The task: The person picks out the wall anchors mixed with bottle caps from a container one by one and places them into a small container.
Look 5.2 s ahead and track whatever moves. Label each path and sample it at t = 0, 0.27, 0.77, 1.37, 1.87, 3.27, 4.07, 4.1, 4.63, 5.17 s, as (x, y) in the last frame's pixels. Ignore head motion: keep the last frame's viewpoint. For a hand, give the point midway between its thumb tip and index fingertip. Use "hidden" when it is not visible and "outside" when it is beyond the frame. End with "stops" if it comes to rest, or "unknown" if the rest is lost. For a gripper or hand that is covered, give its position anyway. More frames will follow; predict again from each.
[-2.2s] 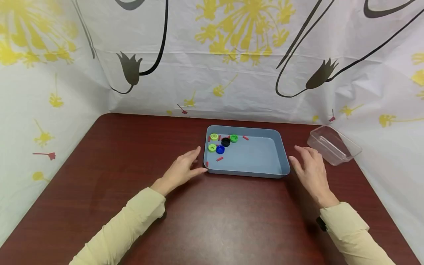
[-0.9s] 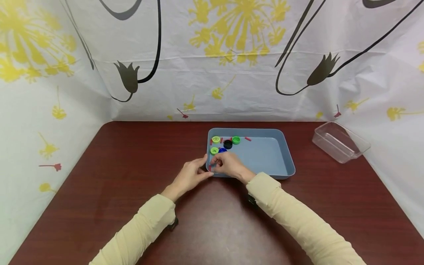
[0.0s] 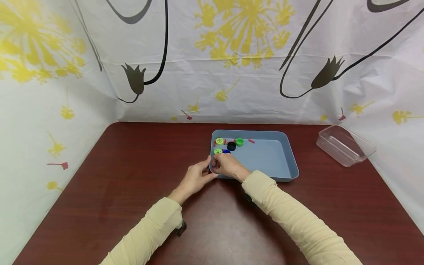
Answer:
red wall anchor: (214, 169) (214, 167) (215, 164) (236, 154) (315, 134) (336, 150) stops
right hand: (218, 169) (218, 169) (218, 170) (239, 157) (318, 134) (304, 142) (235, 164) (234, 165) (229, 167) (228, 164)

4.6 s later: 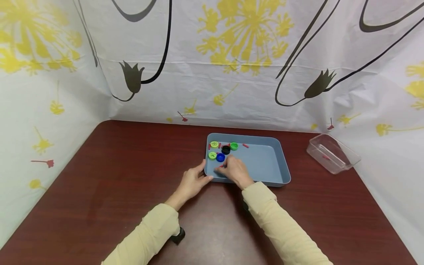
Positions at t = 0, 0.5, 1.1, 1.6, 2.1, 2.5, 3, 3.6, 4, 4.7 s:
red wall anchor: (219, 168) (220, 168) (220, 167) (221, 167) (234, 157) (265, 142) (318, 145) (345, 158) (348, 162) hidden
right hand: (223, 170) (223, 167) (224, 170) (226, 170) (234, 160) (265, 143) (319, 145) (346, 157) (348, 159) (293, 139)

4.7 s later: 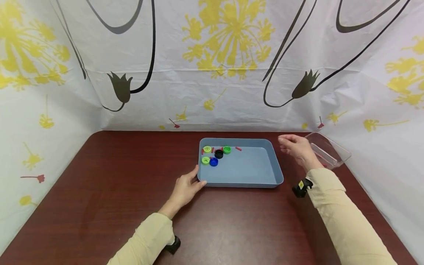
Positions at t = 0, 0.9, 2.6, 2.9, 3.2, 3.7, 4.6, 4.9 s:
red wall anchor: (239, 149) (239, 149) (239, 149) (240, 150) (242, 152) (243, 153) (250, 141) (255, 138)
right hand: (282, 139) (246, 146) (243, 151) (244, 152) (245, 153) (246, 156) (250, 143) (258, 140)

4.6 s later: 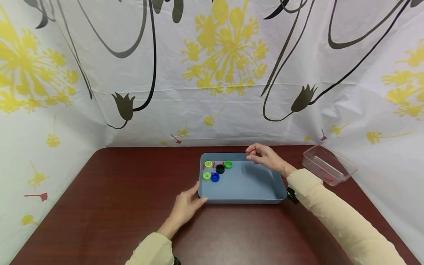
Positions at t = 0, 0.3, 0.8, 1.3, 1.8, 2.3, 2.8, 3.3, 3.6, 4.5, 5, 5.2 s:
red wall anchor: (249, 154) (255, 151) (292, 148) (325, 156) (328, 163) (325, 166) (322, 169) (319, 172) stops
right hand: (251, 156) (258, 153) (295, 150) (328, 155) (330, 162) (330, 161) (307, 149) (255, 148) (237, 158) (220, 169) (218, 171) (217, 172)

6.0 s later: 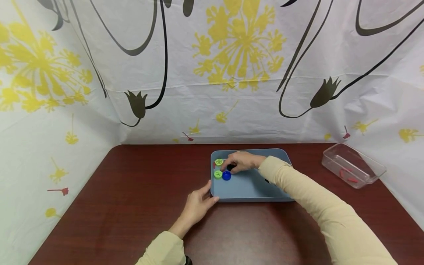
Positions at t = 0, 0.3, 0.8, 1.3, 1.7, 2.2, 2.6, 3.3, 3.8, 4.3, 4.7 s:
red wall anchor: (223, 170) (224, 170) (223, 171) (223, 170) (223, 170) (224, 172) (227, 174) (255, 155) (290, 143) (338, 151) (348, 160)
right hand: (230, 173) (230, 173) (230, 173) (230, 173) (229, 173) (229, 174) (232, 175) (259, 156) (296, 143) (342, 152) (352, 159)

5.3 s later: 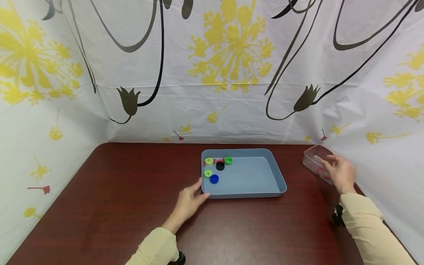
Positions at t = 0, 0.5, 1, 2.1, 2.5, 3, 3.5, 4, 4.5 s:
right hand: (329, 159) (294, 142) (250, 142) (229, 156) (227, 158) (226, 161) (227, 162) stops

